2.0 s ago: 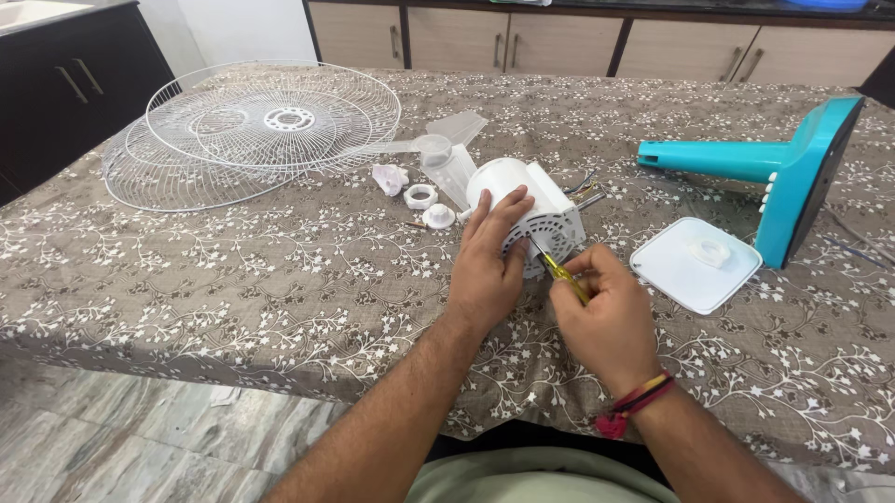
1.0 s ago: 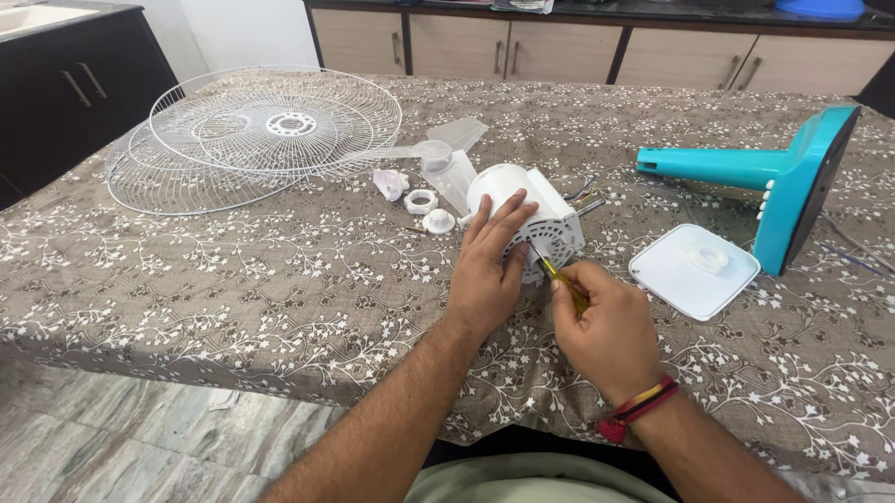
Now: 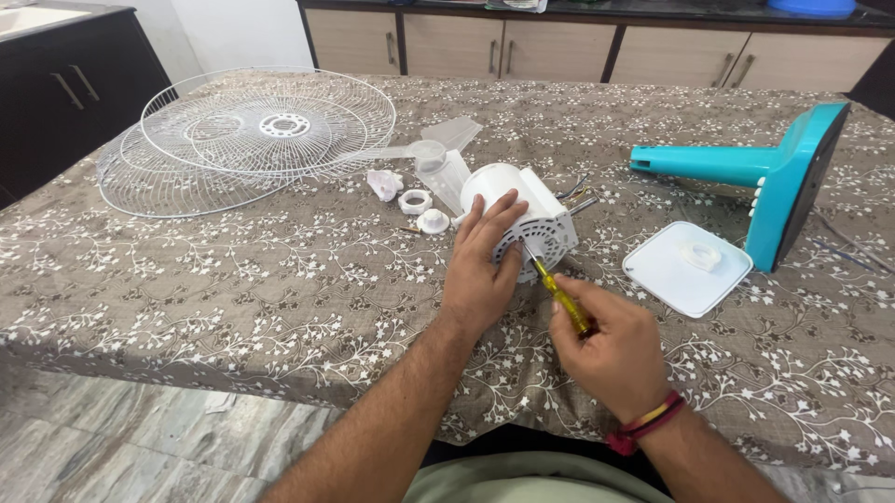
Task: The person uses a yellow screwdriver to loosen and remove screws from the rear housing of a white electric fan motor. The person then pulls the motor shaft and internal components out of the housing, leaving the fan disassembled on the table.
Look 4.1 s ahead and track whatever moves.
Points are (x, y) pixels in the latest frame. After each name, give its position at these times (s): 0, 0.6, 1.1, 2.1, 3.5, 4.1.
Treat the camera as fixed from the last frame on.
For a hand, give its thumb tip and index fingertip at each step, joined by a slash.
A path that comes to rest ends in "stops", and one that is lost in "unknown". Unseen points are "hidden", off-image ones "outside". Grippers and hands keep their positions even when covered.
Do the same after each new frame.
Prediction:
right hand: (557, 306)/(559, 277) (562, 302)/(573, 302) (563, 308)/(564, 284) (553, 288)/(561, 278) (559, 284)/(555, 264) (562, 284)/(567, 277)

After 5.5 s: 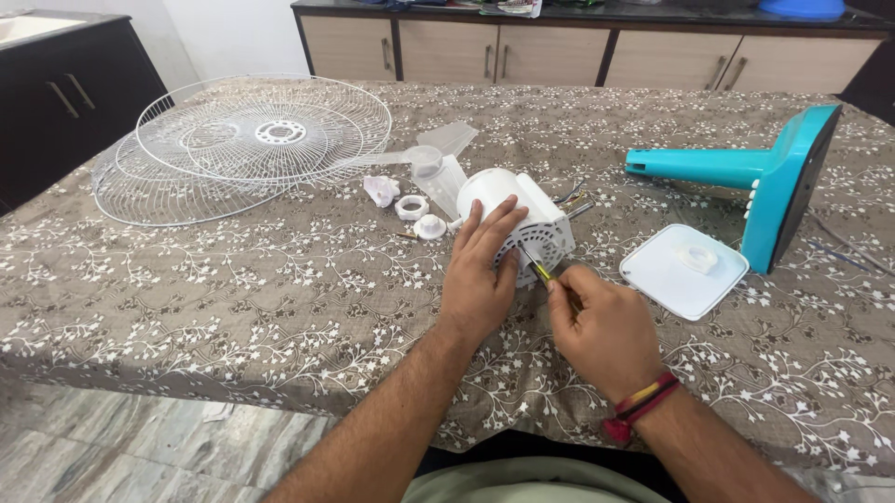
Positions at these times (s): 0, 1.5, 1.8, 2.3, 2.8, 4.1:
yellow screwdriver: (548, 279) (570, 272) (547, 274) (553, 275) stops
right hand: (551, 285)/(562, 294) (584, 273)/(567, 274) (543, 283)/(538, 287) (544, 282)/(543, 289) (549, 284)/(552, 289) (548, 278)/(541, 286)

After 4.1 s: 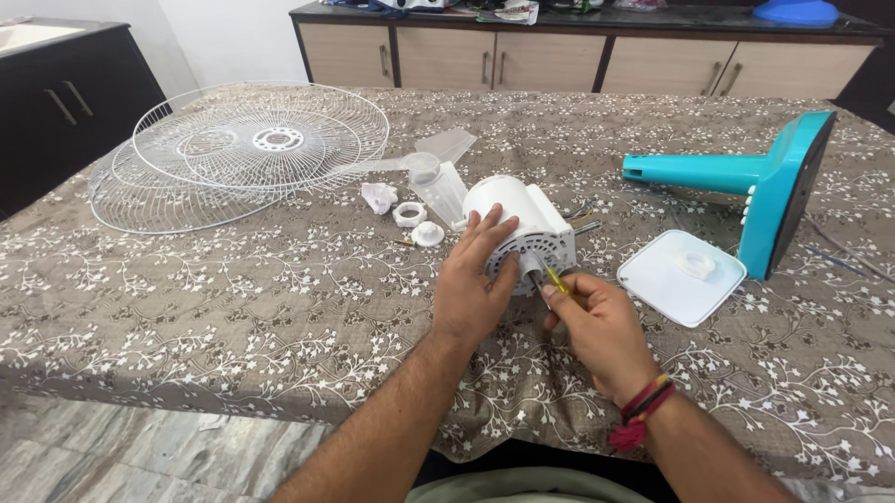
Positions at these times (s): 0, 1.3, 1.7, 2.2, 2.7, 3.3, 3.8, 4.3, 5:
left hand: (516, 258)/(515, 220) (517, 256)/(514, 219) (517, 255)/(516, 220) (517, 257)/(516, 219) (516, 257)/(517, 218) (542, 294)/(540, 322) (558, 286)/(560, 311) stops
right hand: (546, 286)/(539, 295) (555, 292)/(561, 283) (553, 293)/(559, 286) (550, 286)/(561, 284) (553, 284)/(561, 288) (560, 292)/(565, 285) (566, 284)/(568, 292) (567, 285)/(577, 278) (576, 317)/(572, 278)

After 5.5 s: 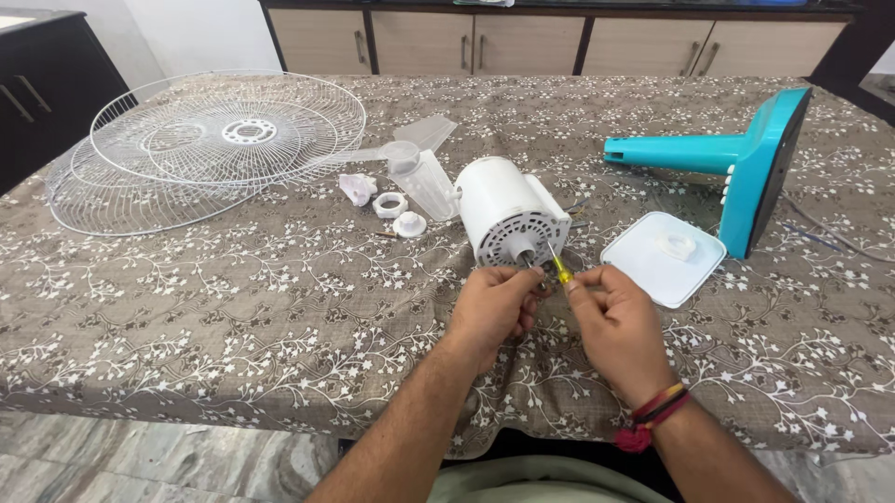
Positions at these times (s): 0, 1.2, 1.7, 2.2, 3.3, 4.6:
yellow screwdriver: (564, 272) (560, 272) (564, 266) (572, 274) (547, 281) (553, 282)
left hand: (538, 273)/(542, 294) (517, 175)/(508, 142) (528, 182)/(459, 162) (535, 203)/(454, 198) (505, 244)/(527, 211) (516, 251)/(521, 218)
right hand: (568, 285)/(566, 287) (565, 292)/(564, 283) (572, 284)/(561, 275) (581, 293)/(566, 268) (524, 291)/(520, 292) (532, 287)/(526, 295)

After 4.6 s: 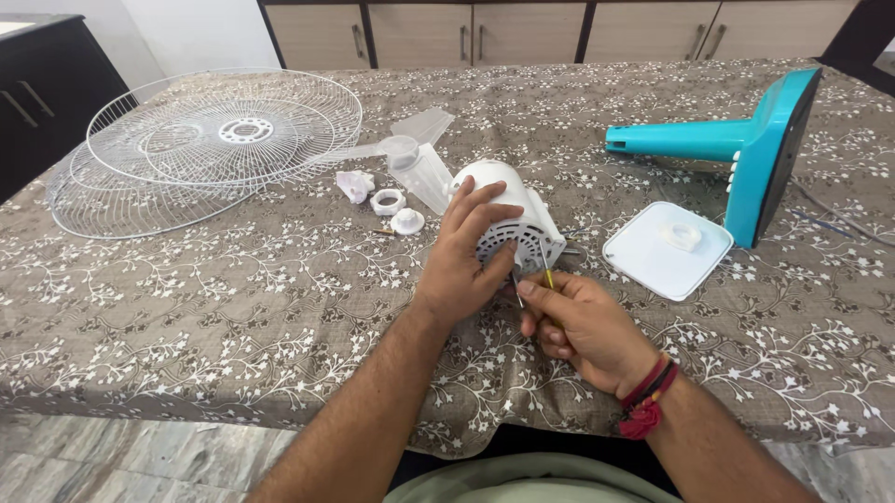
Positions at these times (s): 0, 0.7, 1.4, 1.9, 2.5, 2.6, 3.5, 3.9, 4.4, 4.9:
left hand: (512, 248)/(516, 214) (502, 247)/(516, 212) (502, 247)/(518, 211) (503, 248)/(517, 210) (513, 252)/(524, 205) (509, 248)/(505, 195) (532, 262)/(533, 280) (524, 261)/(527, 286) (535, 269)/(541, 285) (534, 265)/(541, 287)
right hand: (529, 285)/(523, 293) (540, 297)/(544, 287) (536, 286)/(535, 292) (532, 282)/(540, 292) (538, 274)/(546, 269) (544, 274)/(548, 271) (545, 318)/(561, 294) (548, 320)/(561, 303) (549, 302)/(549, 304) (558, 279)/(570, 282)

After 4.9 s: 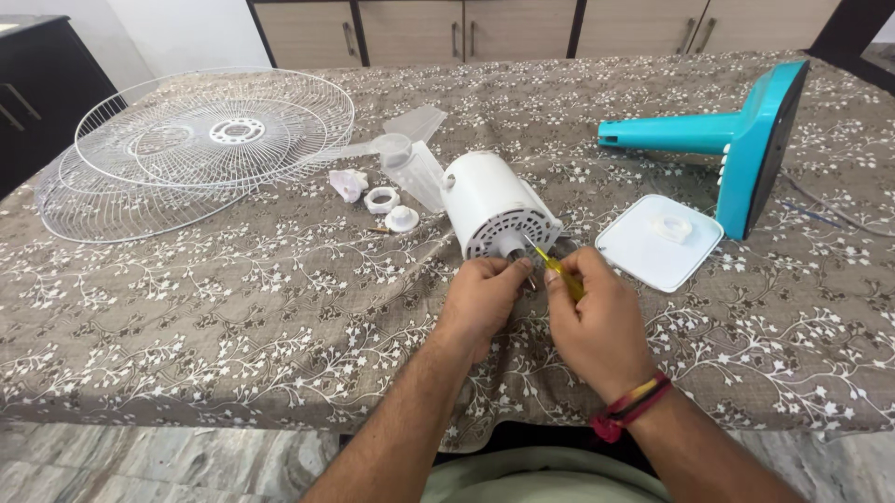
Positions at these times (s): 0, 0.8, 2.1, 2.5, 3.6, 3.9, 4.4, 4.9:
yellow screwdriver: (557, 268) (541, 254) (532, 252) (549, 266) (536, 257) (540, 270) (533, 256) (533, 260)
right hand: (550, 273)/(561, 276) (551, 282)/(560, 266) (535, 255)/(542, 264) (540, 269)/(536, 253) (534, 266)/(543, 265) (536, 250)/(533, 260) (532, 266)/(525, 262) (535, 263)/(537, 257)

